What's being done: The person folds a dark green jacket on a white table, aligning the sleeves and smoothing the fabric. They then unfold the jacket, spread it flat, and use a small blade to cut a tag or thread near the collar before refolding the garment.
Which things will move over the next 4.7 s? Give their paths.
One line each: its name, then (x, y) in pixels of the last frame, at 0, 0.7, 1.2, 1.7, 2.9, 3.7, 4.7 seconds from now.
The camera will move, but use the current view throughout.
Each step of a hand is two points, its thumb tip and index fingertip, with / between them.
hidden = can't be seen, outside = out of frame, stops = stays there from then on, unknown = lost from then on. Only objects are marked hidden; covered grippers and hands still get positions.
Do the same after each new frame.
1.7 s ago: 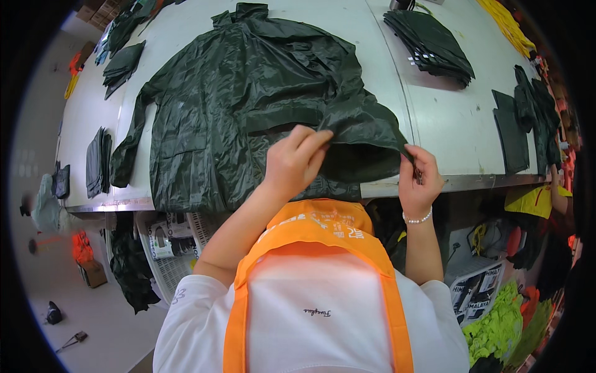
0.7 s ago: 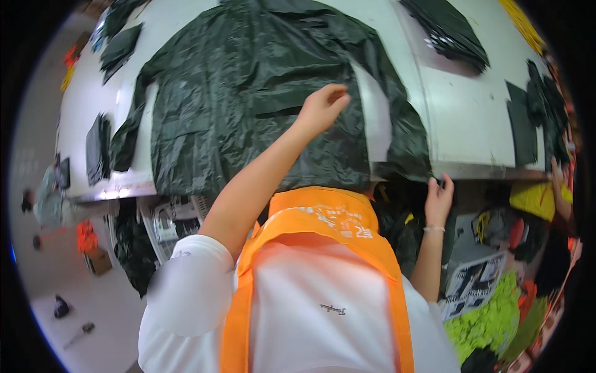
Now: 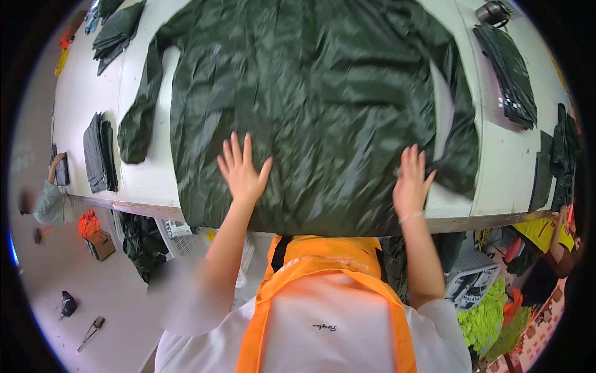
dark green jacket: (300, 98) (291, 118) (294, 122) (293, 126) (267, 142) (266, 146) (261, 155)
small thread snips: hidden hidden hidden (312, 190) (277, 178) (285, 205) (267, 200)
left hand: (268, 159)/(246, 134) (272, 148)/(266, 117) (263, 213)/(258, 206) (255, 205)/(255, 187) (250, 206)/(247, 206) (262, 209)/(261, 214) (252, 202)/(255, 202)
right hand: (405, 173)/(407, 148) (376, 155)/(372, 134) (313, 207)/(310, 200) (309, 195)/(310, 191) (263, 183)/(271, 186) (287, 213)/(290, 203) (268, 207)/(272, 196)

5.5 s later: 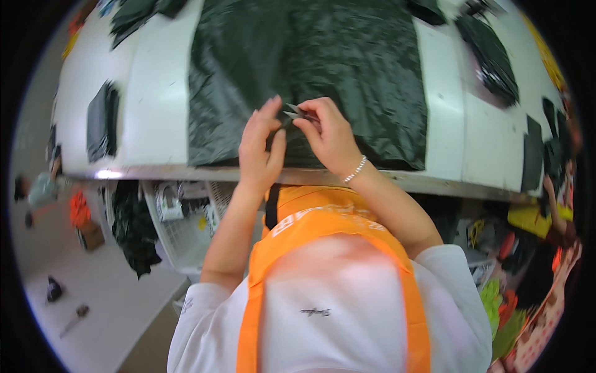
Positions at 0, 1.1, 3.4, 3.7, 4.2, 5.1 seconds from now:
dark green jacket: (305, 61) (301, 67) (215, 74) (221, 74) (229, 69) (224, 74)
left hand: (282, 133)/(283, 126) (285, 150)/(272, 156) (167, 130)/(144, 123) (139, 112)/(127, 119) (166, 98)/(153, 85) (148, 143)/(130, 138)
right hand: (301, 123)/(307, 109) (463, 77)/(461, 71) (307, 75)/(313, 51) (320, 93)/(329, 69) (346, 116)/(359, 100) (301, 117)/(314, 87)

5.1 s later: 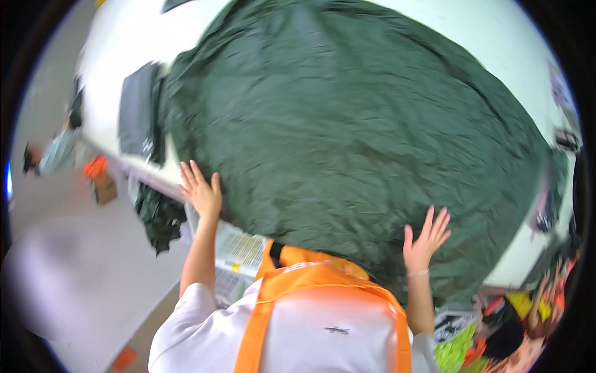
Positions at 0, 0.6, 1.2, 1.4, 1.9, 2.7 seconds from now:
dark green jacket: (345, 135) (304, 162) (344, 167) (375, 174) (373, 200) (356, 129)
left hand: (214, 171)/(190, 161) (182, 158)/(186, 163) (223, 204)/(228, 200) (210, 208)/(217, 201) (160, 205)/(172, 194) (206, 148)/(197, 146)
right hand: (410, 224)/(434, 205) (358, 210)/(372, 187) (404, 231)/(417, 220) (450, 275)/(456, 283) (500, 270)/(493, 270) (464, 200)/(479, 188)

